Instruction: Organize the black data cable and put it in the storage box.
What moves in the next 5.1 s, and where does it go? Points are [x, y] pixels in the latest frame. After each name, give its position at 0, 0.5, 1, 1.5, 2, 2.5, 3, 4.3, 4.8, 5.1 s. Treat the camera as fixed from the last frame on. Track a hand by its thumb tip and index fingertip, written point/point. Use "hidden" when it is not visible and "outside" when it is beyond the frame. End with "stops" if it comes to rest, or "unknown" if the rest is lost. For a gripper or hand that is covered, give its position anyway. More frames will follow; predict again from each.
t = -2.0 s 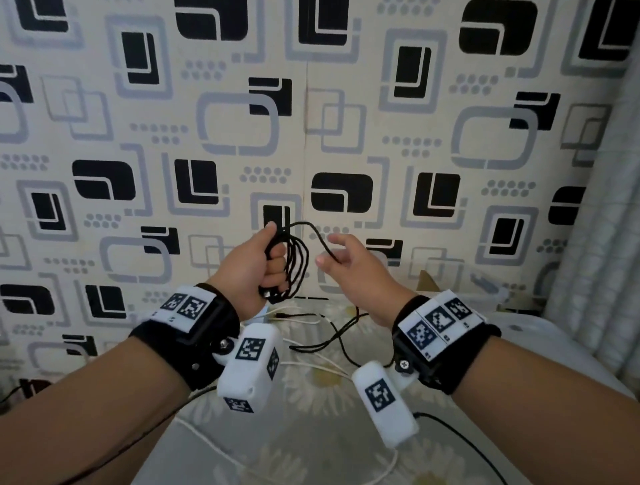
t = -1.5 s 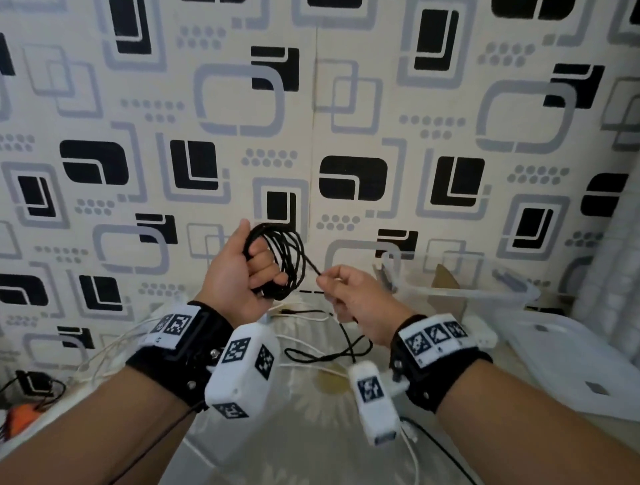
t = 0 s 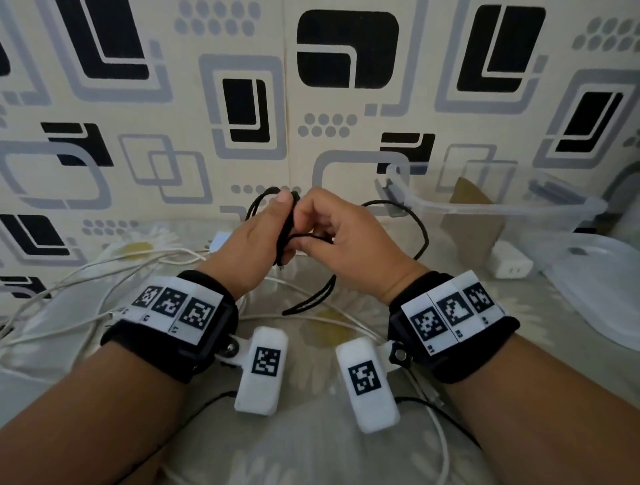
black data cable: [281, 222] [309, 226] [282, 216] [180, 203] [224, 204] [248, 211] [265, 221] [225, 196] [225, 193] [221, 197]
left hand: [291, 184]/[297, 244] [345, 251]/[318, 271] [265, 181]/[245, 218] [122, 170]/[148, 199] [179, 152]/[203, 193] [216, 158]/[231, 205] [234, 163]/[230, 210] [204, 169]/[209, 178] [217, 167]/[217, 182] [202, 169]/[196, 183]
right hand: [294, 240]/[301, 227] [283, 238]/[328, 221] [324, 202]/[314, 215] [341, 193]/[334, 216] [324, 238]/[313, 193] [299, 214]/[302, 221] [322, 202]/[311, 226] [312, 228]/[298, 222] [306, 216]/[303, 221] [308, 222]/[300, 228]

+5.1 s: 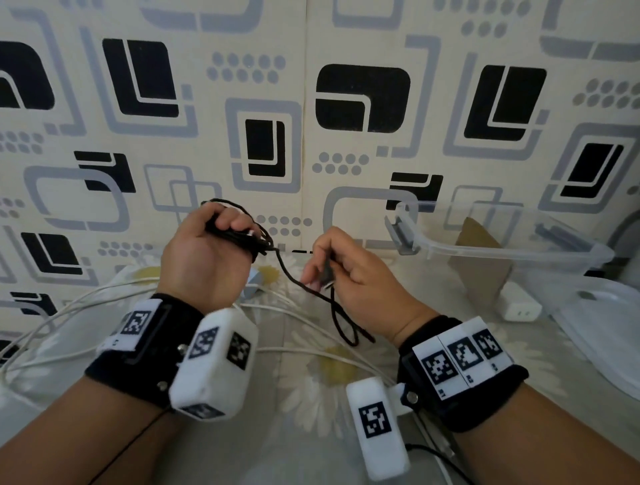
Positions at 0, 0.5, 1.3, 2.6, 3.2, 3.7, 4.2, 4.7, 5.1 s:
black data cable: [240, 232] [255, 233] [295, 238] [227, 222] [269, 248] [262, 245] [266, 246] [291, 267] [289, 259]
left hand: [224, 204]/[217, 218] [251, 207]/[251, 222] [312, 234]/[313, 261] [246, 210]/[241, 238] [253, 208]/[256, 240] [248, 202]/[251, 231] [249, 196]/[253, 224] [277, 217]/[271, 250] [276, 209]/[267, 246]
right hand: [321, 258]/[313, 264] [299, 276]/[298, 273] [319, 249]/[310, 274] [600, 111]/[564, 116] [373, 162]/[349, 167] [334, 200]/[317, 208] [319, 247]/[317, 272] [334, 222]/[313, 207] [307, 236]/[287, 264]

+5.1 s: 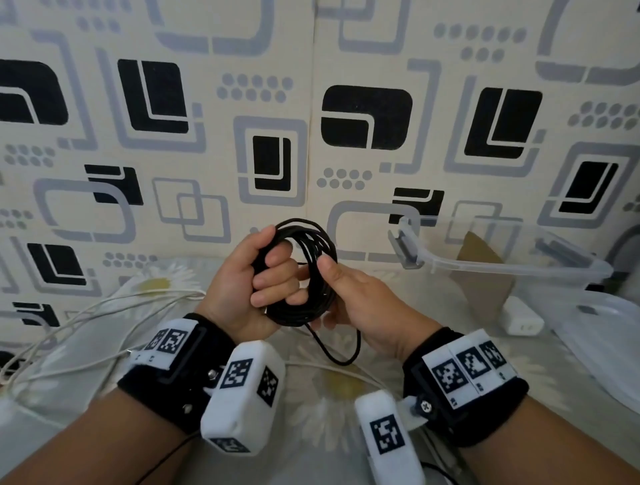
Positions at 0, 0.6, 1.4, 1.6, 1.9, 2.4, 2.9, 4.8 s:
black data cable: [297, 273] [311, 293] [312, 293] [287, 276] [263, 259] [274, 260] [273, 259] [324, 249]
left hand: [285, 225]/[276, 261] [285, 225]/[310, 248] [300, 235]/[314, 245] [264, 223]/[281, 238] [227, 220]/[240, 236] [236, 228]/[253, 245] [241, 232]/[266, 242] [309, 252]/[321, 229]
right hand: [315, 251]/[294, 277] [315, 264]/[320, 278] [316, 266]/[315, 278] [327, 259]/[326, 284] [325, 282]/[328, 289] [331, 303]/[328, 303] [361, 265]/[353, 258] [330, 262]/[316, 258]

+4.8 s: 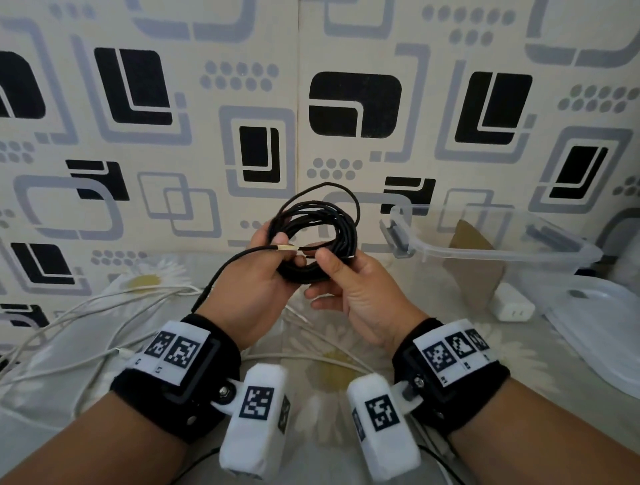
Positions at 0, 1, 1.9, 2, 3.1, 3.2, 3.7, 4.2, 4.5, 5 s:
black data cable: [314, 240] [340, 224] [349, 218] [342, 222] [308, 251] [308, 254] [309, 257] [326, 251] [360, 228] [341, 234]
left hand: [299, 243]/[310, 220] [272, 250]/[288, 234] [247, 203]/[281, 269] [219, 190]/[256, 198] [267, 225]/[287, 201] [266, 227]/[292, 205] [266, 227]/[290, 214] [288, 234]/[287, 208] [319, 260]/[316, 254] [285, 235]/[281, 235]
right hand: [319, 252]/[306, 249] [344, 228]/[335, 232] [352, 226]/[348, 224] [344, 232]/[342, 230] [310, 261]/[325, 220] [308, 265]/[322, 217] [306, 266]/[321, 232] [330, 244]/[333, 233] [366, 229]/[375, 212] [344, 236]/[346, 219]

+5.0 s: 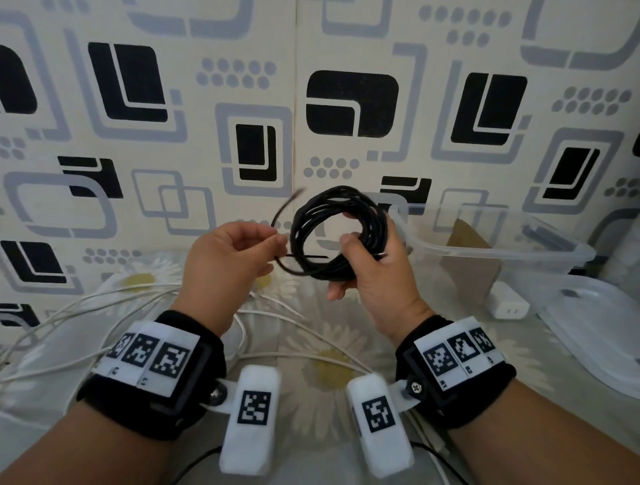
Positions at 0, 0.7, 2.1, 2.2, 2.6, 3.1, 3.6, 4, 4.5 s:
black data cable: [338, 233] [322, 250] [309, 273] [308, 274] [303, 272] [299, 282] [316, 258] [305, 264] [311, 265]
left hand: [282, 234]/[277, 234] [284, 251]/[295, 246] [303, 268]/[311, 262] [300, 266]/[305, 264] [290, 250]/[291, 243] [291, 240]/[292, 237] [298, 241]/[293, 238] [280, 244]/[295, 242] [293, 245]/[302, 238]
right hand: [341, 235]/[343, 218] [327, 248]/[330, 230] [304, 273]/[305, 281] [302, 271]/[300, 265] [302, 273]/[303, 262] [298, 283]/[294, 261] [320, 247]/[318, 254] [328, 248]/[339, 245] [329, 254]/[337, 255]

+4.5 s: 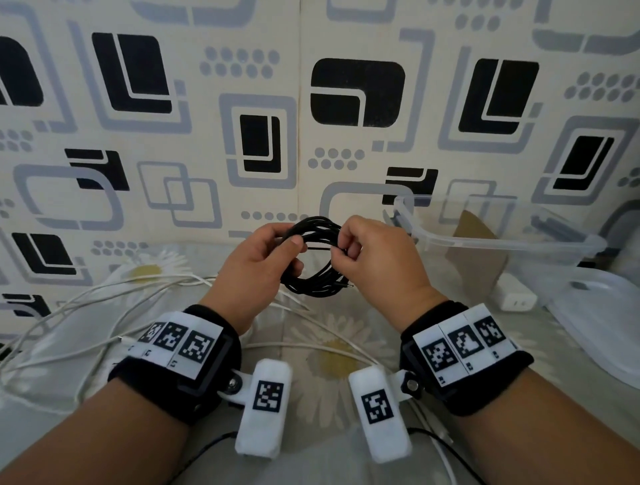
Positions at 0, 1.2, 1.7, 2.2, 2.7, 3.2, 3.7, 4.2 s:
black data cable: [315, 256] [361, 182] [453, 110] [467, 162] [444, 224] [445, 241] [451, 255] [443, 255]
left hand: [297, 236]/[306, 229] [327, 166]/[338, 165] [411, 97]/[416, 102] [404, 146]/[402, 149] [412, 196]/[414, 186] [416, 218]/[417, 192] [426, 219]/[424, 182] [421, 214]/[416, 184]
right hand: [333, 245]/[342, 246] [390, 172]/[390, 165] [453, 106]/[462, 104] [466, 147]/[468, 135] [442, 209]/[431, 204] [444, 228]/[433, 223] [449, 237]/[430, 230] [446, 236]/[419, 230]

